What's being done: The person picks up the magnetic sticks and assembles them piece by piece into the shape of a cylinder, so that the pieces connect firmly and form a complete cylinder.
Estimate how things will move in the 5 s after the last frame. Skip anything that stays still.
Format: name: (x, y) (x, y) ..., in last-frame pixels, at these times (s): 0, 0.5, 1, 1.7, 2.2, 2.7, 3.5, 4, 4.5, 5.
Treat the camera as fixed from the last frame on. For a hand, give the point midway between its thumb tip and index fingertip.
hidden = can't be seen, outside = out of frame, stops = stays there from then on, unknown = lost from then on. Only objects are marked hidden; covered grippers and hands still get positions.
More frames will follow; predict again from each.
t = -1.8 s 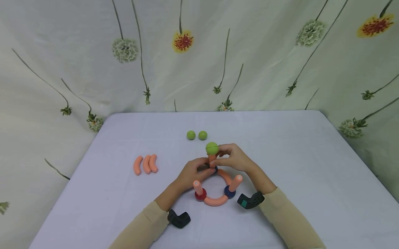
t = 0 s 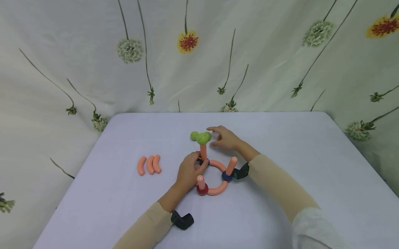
magnetic stick and ball frame: (214, 173) (214, 173) (214, 173) (214, 174) (214, 174) (214, 174) (214, 174) (215, 172) (219, 170) (220, 167)
green magnetic ball: (208, 136) (211, 139) (221, 139) (237, 147) (237, 154) (236, 155) (237, 155) (239, 151) (243, 143) (235, 140)
right hand: (201, 136) (201, 140) (211, 139) (228, 146) (229, 153) (227, 156) (219, 174) (220, 172) (224, 164) (221, 158)

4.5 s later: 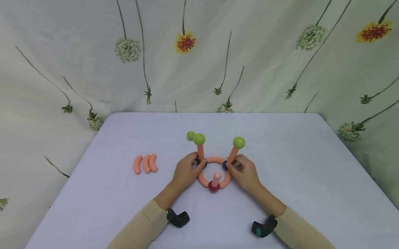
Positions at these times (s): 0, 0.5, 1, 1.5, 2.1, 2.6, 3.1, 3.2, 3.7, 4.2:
green magnetic ball: (239, 142) (231, 139) (233, 138) (233, 139) (232, 137) (230, 134) (227, 130) stops
left hand: (196, 160) (196, 159) (197, 159) (197, 160) (199, 165) (204, 169) (202, 166) (201, 166) (200, 169) (201, 170)
right hand: (220, 163) (217, 157) (218, 156) (218, 157) (217, 157) (217, 155) (214, 150) stops

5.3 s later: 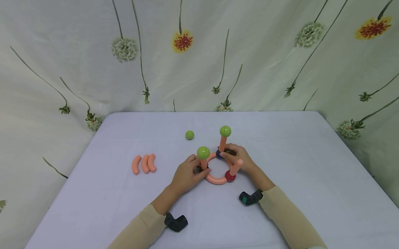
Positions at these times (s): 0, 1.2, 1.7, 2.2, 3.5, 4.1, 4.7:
curved pink magnetic stick: (151, 163) hidden (152, 163) (161, 158) (203, 134) (209, 132) (212, 133)
left hand: (199, 170) (164, 159) (144, 160) (156, 157) (197, 135) (204, 132) (203, 131)

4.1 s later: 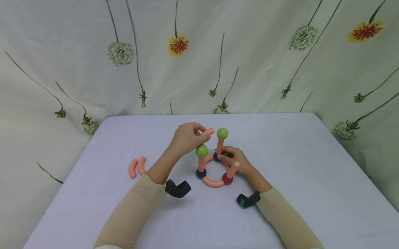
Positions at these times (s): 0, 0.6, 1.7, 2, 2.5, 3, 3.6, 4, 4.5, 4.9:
magnetic stick and ball frame: (215, 167) (215, 167) (214, 167) (207, 166) (203, 169) (203, 171) (202, 172) (200, 173) (190, 172) (190, 173)
green magnetic ball: (222, 133) (222, 133) (218, 133) (204, 132) (193, 139) (191, 143) (186, 147) (182, 150) (175, 145) (175, 145)
curved pink magnetic stick: (205, 134) (208, 135) (203, 137) (192, 138) (184, 152) (185, 157) (185, 164) (183, 166) (169, 160) (169, 160)
left hand: (200, 135) (200, 133) (202, 156) (192, 158) (183, 167) (187, 167) (184, 170) (183, 172) (173, 166) (173, 166)
right hand: (209, 153) (210, 153) (210, 153) (211, 153) (210, 153) (210, 153) (210, 152) (209, 153) (191, 138) (180, 141)

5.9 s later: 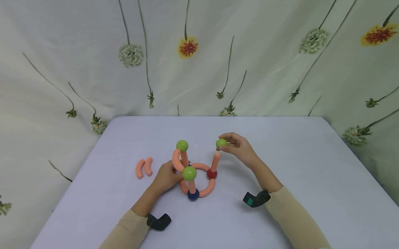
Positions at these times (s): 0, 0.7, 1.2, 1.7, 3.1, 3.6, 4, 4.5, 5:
magnetic stick and ball frame: (197, 174) (198, 174) (198, 173) (198, 173) (204, 172) (207, 170) stops
green magnetic ball: (182, 146) (182, 146) (182, 146) (181, 146) (185, 150) stops
curved pink magnetic stick: (177, 160) (176, 160) (176, 160) (176, 160) (187, 166) (193, 167) stops
left hand: (180, 167) (180, 167) (180, 166) (180, 167) (186, 173) (188, 170) (187, 171) (187, 172) (184, 171)
right hand: (212, 142) (212, 148) (209, 152) (206, 163) (207, 168) (208, 164) stops

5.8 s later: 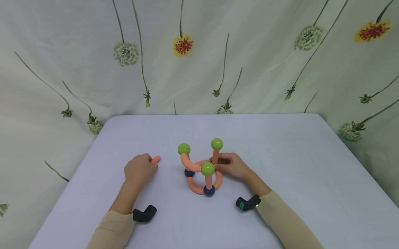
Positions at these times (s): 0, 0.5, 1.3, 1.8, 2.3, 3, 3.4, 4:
green magnetic ball: (184, 149) (184, 148) (185, 148) (187, 148) (187, 147) (187, 147) (188, 146) (198, 137)
green magnetic ball: (217, 144) (217, 144) (217, 144) (217, 144) (218, 143) (218, 143) (219, 143) (225, 147)
curved pink magnetic stick: (189, 164) (189, 164) (189, 163) (189, 164) (189, 163) (190, 163) (190, 162) (190, 148)
curved pink magnetic stick: (154, 161) (177, 135) (198, 133) (203, 137) (203, 138) (202, 137) (203, 137) (215, 135)
left hand: (147, 162) (173, 136) (192, 137) (198, 139) (194, 135) (183, 170) (184, 170) (188, 159)

